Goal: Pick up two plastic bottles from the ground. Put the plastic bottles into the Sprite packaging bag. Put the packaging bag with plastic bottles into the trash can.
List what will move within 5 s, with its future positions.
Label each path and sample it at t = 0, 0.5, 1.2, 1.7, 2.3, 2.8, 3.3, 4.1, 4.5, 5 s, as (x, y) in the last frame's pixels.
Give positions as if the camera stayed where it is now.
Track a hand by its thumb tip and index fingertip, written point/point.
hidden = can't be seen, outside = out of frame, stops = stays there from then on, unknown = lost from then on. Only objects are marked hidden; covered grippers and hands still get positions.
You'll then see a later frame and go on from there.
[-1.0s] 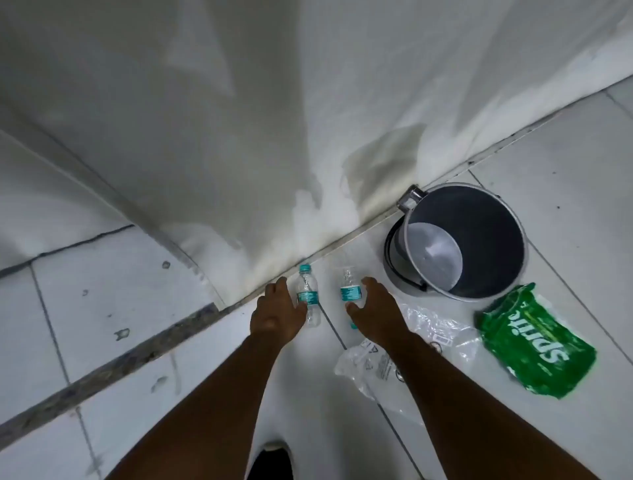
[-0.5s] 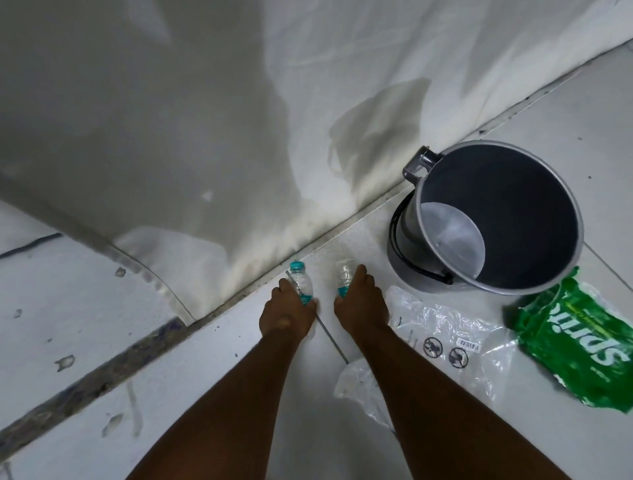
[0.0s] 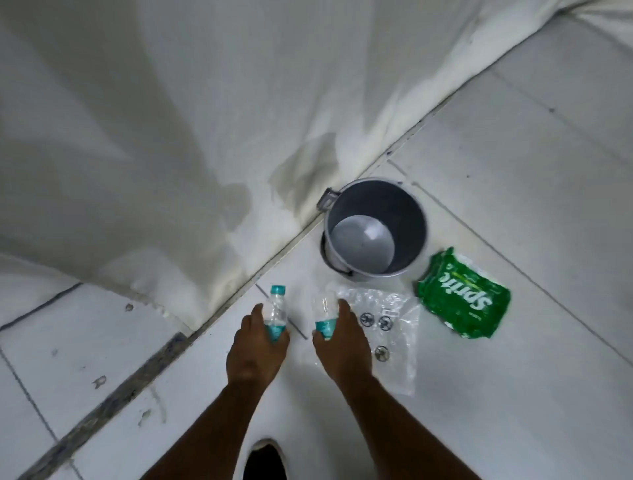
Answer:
small clear bottle with teal label: (275, 317) (457, 313) (474, 271) (457, 276) (465, 281) (453, 284) (457, 289) (373, 338) (359, 335) (360, 333)
small clear bottle with teal label: (325, 319) (526, 351) (497, 293) (479, 293) (476, 296) (475, 294) (477, 298) (405, 348) (384, 345) (382, 342)
green Sprite packaging bag: (463, 294) (463, 294) (463, 294) (463, 294) (463, 294) (460, 291) (465, 291) (386, 339) (369, 336) (369, 333)
left hand: (292, 332)/(266, 312) (465, 329)/(442, 287) (475, 284)/(464, 259) (460, 288)/(449, 266) (469, 287)/(460, 252) (460, 295)/(444, 258) (466, 293)/(463, 267) (384, 349)/(365, 319) (368, 344)/(350, 318) (366, 342)/(350, 315)
right hand: (314, 330)/(342, 299) (509, 364)/(547, 341) (488, 297)/(516, 290) (464, 297)/(493, 289) (480, 299)/(520, 293) (459, 295)/(500, 286) (459, 298)/(493, 281) (381, 353)/(425, 323) (365, 350)/(403, 318) (366, 348)/(401, 316)

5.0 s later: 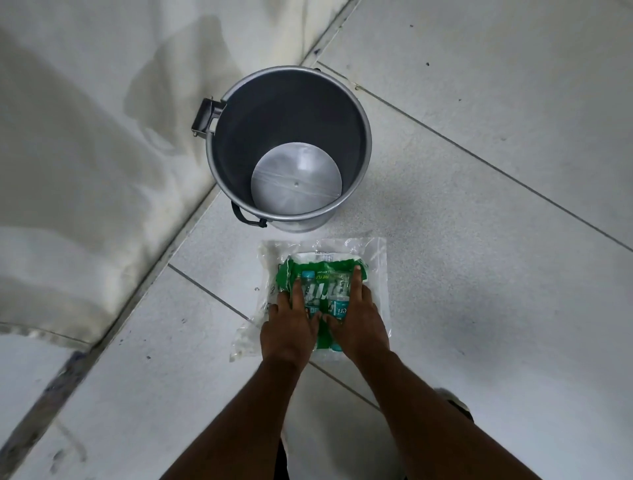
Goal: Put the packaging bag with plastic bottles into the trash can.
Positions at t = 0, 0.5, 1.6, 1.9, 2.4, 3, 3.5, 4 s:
small clear bottle with teal label: (310, 299) (311, 303) (316, 296) (323, 297) (287, 241) (261, 143) (269, 152) (279, 134)
small clear bottle with teal label: (339, 305) (336, 304) (338, 291) (341, 298) (342, 263) (318, 130) (303, 125) (315, 140)
green Sprite packaging bag: (322, 297) (323, 299) (327, 290) (335, 291) (321, 235) (297, 146) (295, 152) (308, 157)
clear plastic bag: (319, 295) (319, 295) (321, 285) (325, 285) (307, 250) (303, 192) (297, 199) (296, 198)
left hand: (319, 309)/(294, 278) (318, 310)/(283, 276) (338, 325)/(303, 276) (337, 329)/(312, 284) (331, 322)/(254, 209) (304, 109)/(264, 122) (280, 105)/(251, 134) (257, 73)/(253, 123)
right hand: (321, 316)/(360, 266) (323, 311)/(373, 265) (323, 308)/(363, 274) (325, 315)/(361, 285) (292, 287)/(389, 193) (287, 114)/(318, 109) (299, 106)/(330, 110) (320, 98)/(337, 116)

